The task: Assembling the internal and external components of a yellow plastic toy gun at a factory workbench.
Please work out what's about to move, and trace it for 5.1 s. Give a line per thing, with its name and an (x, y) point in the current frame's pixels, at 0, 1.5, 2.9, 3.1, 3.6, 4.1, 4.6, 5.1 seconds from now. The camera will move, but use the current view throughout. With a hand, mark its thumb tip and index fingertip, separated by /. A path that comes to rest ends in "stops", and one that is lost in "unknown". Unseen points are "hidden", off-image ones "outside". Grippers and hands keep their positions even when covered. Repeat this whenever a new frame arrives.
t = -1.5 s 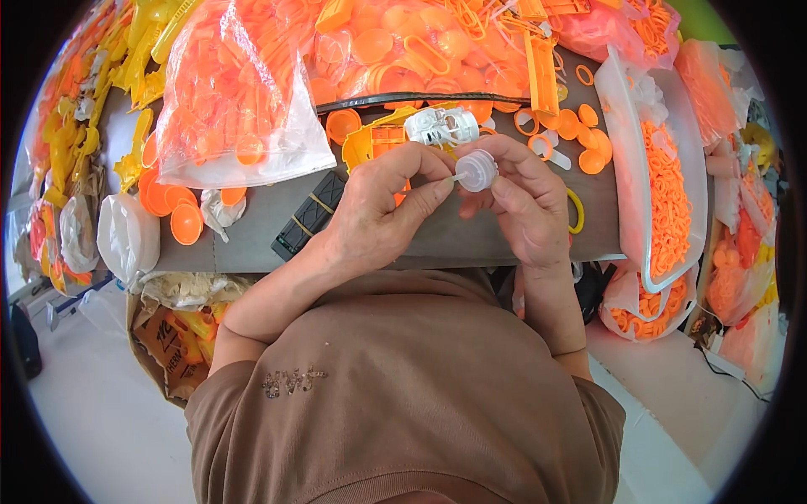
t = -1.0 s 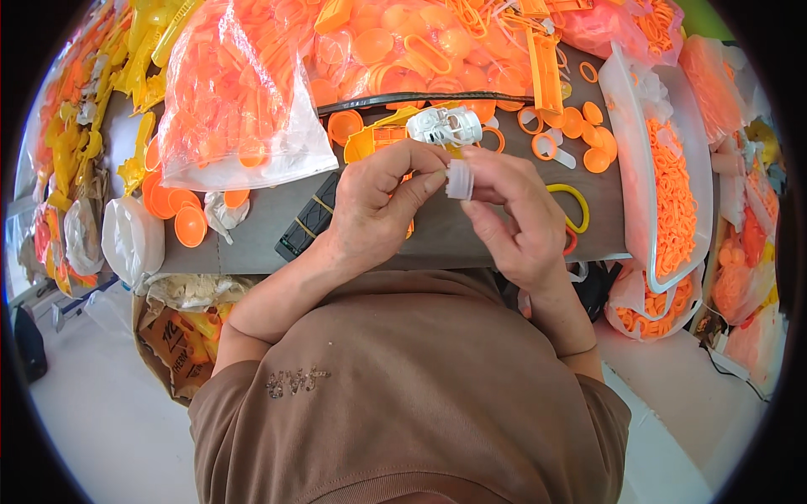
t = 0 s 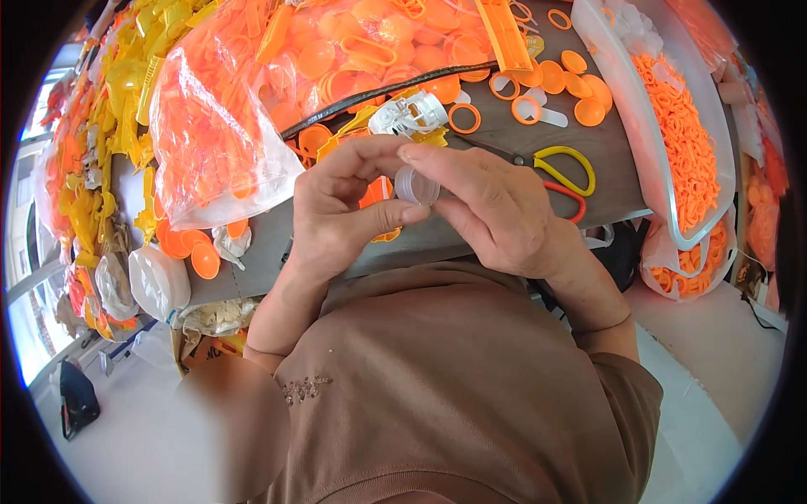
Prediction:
clear round plastic cap: (416, 184) (411, 163) (416, 157) (416, 158) (415, 151) (411, 148) (407, 148) (426, 152)
thin translucent tube: hidden (384, 166) (458, 177) (435, 208) (446, 175) (438, 182) (430, 187) (446, 152)
yellow toy gun body with orange grip and white motor: (376, 131) (376, 131) (376, 131) (376, 131) (376, 131) (365, 196) (363, 197) (388, 159)
left hand: (417, 214)/(400, 135) (418, 185)/(393, 112) (411, 170)/(415, 129) (414, 171)/(425, 137) (412, 163)/(425, 142) (405, 157)/(420, 133) (405, 160)/(416, 131) (376, 194)/(392, 159)
right hand: (439, 196)/(420, 156) (446, 157)/(446, 148) (426, 156)/(439, 165) (432, 159)/(444, 160) (458, 158)/(450, 132) (446, 169)/(427, 144) (440, 182)/(423, 144) (463, 140)/(448, 128)

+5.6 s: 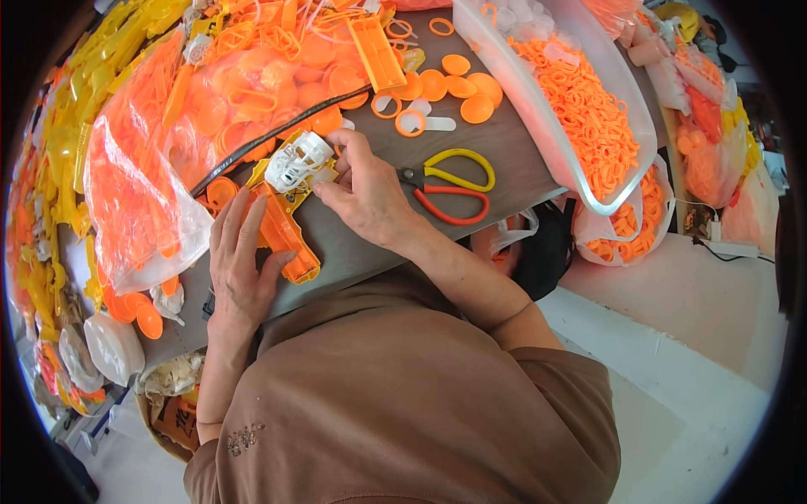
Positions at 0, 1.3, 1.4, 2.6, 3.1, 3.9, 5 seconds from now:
orange ring trigger: hidden hidden (393, 186) (314, 199) (319, 203) (311, 211) (311, 211)
black battery pack with rubber bands: hidden (215, 296) (215, 296) (215, 296) (215, 296) (223, 282) (184, 180)
left hand: (286, 252)/(262, 196) (293, 241)/(260, 195) (292, 246)/(262, 207) (295, 234)/(279, 190) (304, 228)/(304, 194) (230, 310)/(207, 279) (167, 189)/(174, 139)
right hand: (318, 187)/(333, 140) (558, 74)/(556, 68) (410, 180)/(396, 179) (334, 214)/(325, 203) (334, 212)/(335, 203) (332, 277)/(304, 234) (323, 278)/(301, 246)

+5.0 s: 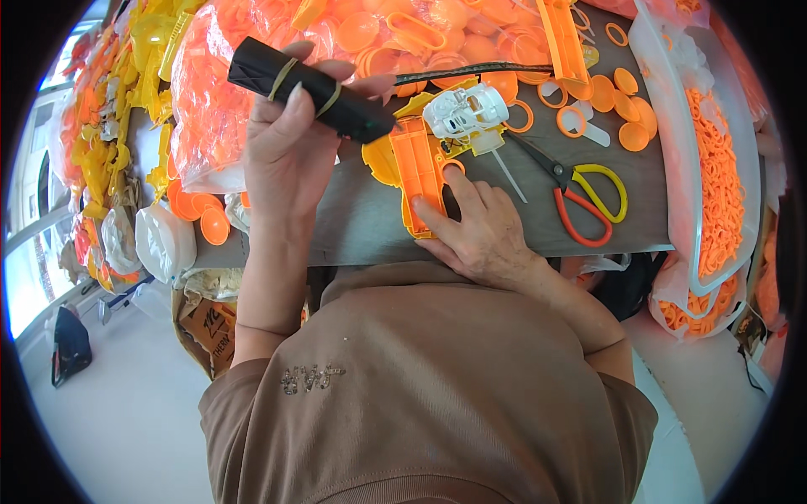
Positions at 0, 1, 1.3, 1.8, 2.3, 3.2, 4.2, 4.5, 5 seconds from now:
black battery pack with rubber bands: (311, 91) (334, 120) (320, 128) (295, 141) (337, 190) (320, 206) stops
yellow plastic shell half: hidden hidden hidden hidden (142, 64) (184, 24) (142, 33) (147, 38) (155, 41)
left hand: (290, 96)/(311, 41) (351, 130)/(319, 88) (331, 139)/(299, 94) (304, 159)/(288, 110) (327, 200)/(323, 186) (176, 57)/(163, 46) (131, 60)/(123, 55) (132, 69)/(124, 64) (140, 112)/(134, 106)
right hand: (427, 242)/(419, 202) (421, 244)/(416, 205) (425, 233)/(415, 208) (425, 251)/(418, 210) (430, 229)/(418, 195) (481, 193)/(480, 167) (472, 192)/(474, 173) stops

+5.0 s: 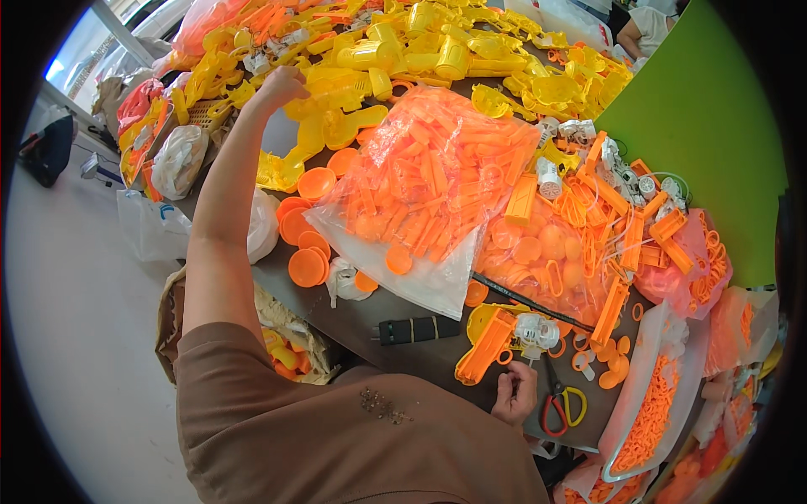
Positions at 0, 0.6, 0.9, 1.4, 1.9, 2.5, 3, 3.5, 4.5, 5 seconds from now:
flat dark blue tool: hidden hidden (378, 103) (359, 65) (363, 60) (388, 187) (247, 158) hidden hidden hidden
yellow vented toy gun cover shell: hidden hidden hidden hidden hidden hidden hidden hidden (497, 68) (462, 47)
left hand: (308, 91)/(305, 77) (360, 100)/(371, 100) (360, 95)/(363, 92) (335, 64)/(340, 58) (339, 82)/(365, 86) (342, 200)/(366, 186) (221, 183)/(236, 168) (191, 119)/(189, 115) (482, 93)/(476, 80) (459, 42)/(456, 40)
right hand: (503, 375)/(512, 365) (505, 375)/(511, 367) (504, 375)/(510, 367) (504, 374)/(510, 365) (506, 373)/(511, 364) (513, 368)/(515, 361) (519, 366)/(520, 362) (515, 365)/(518, 360) (517, 380)/(520, 371) (535, 369)/(539, 363)

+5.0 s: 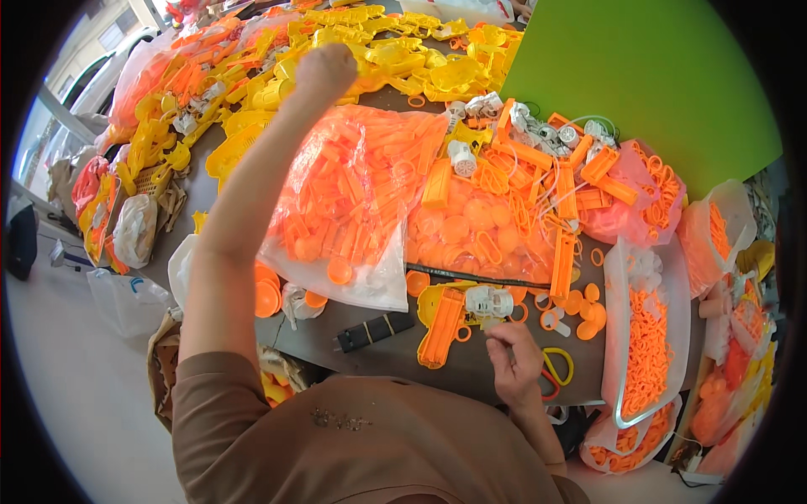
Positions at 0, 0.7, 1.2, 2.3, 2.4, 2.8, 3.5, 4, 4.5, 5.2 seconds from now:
thin translucent tube: hidden (496, 349) (496, 349) (481, 369) (484, 367) (490, 372) hidden hidden hidden hidden
yellow toy gun body with orange grip and white motor: (450, 314) (450, 314) (450, 314) (441, 349) (441, 349) (446, 359) (459, 378) (476, 385) (483, 385) (485, 386)
orange ring trigger: (463, 333) (463, 333) (463, 333) (460, 350) (459, 350) (465, 363) hidden hidden hidden hidden
yellow vented toy gun cover shell: (353, 63) (417, 289) (468, 308) (469, 320) (468, 320) (468, 331) (467, 358) (487, 369) (494, 369) (493, 366)
left hand: (349, 59)/(347, 59) (417, 349)/(398, 254) (450, 333)/(460, 284) (451, 349)/(460, 302) (450, 349)/(459, 302) (457, 357)/(457, 301) (444, 386)/(467, 342) (464, 389)/(485, 339) (472, 405)/(493, 336) (467, 406)/(471, 336)
right hand: (495, 339)/(496, 332) (416, 373)/(428, 331) (509, 350)/(512, 331) (490, 343)/(505, 317) (487, 341)/(506, 314) (494, 353)/(519, 321) (481, 427)/(534, 328) (470, 410)/(520, 358) (474, 409)/(531, 352) (494, 428)/(552, 357)

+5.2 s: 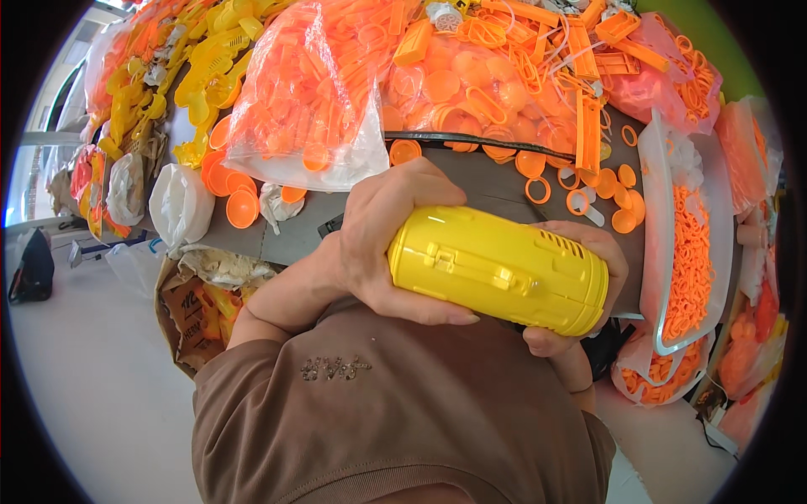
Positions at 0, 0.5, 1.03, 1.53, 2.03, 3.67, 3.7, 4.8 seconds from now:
thin translucent tube: hidden hidden hidden hidden hidden (496, 197) (502, 193) (440, 127)
yellow toy gun body with orange grip and white motor: (489, 280) (505, 287) (465, 346) (467, 342) (470, 309) (396, 219) stops
orange ring trigger: hidden hidden hidden hidden hidden (442, 232) (442, 228) (421, 202)
yellow vented toy gun cover shell: (499, 249) (521, 262) (476, 326) (478, 322) (478, 282) (382, 200) (383, 199) (374, 211)
left hand: (466, 310)/(460, 201) (470, 272)/(518, 192) (437, 326)/(490, 290) (439, 329)/(476, 286) (442, 309)/(493, 236) (389, 237)/(409, 147) (385, 227)/(411, 144) (337, 228)/(379, 133)
right hand: (506, 344)/(585, 240) (487, 319)/(570, 229) (514, 374)/(494, 322) (522, 353)/(501, 301) (508, 397)/(553, 267) (458, 230)/(463, 219) (458, 231)/(463, 220) (483, 267)/(476, 210)

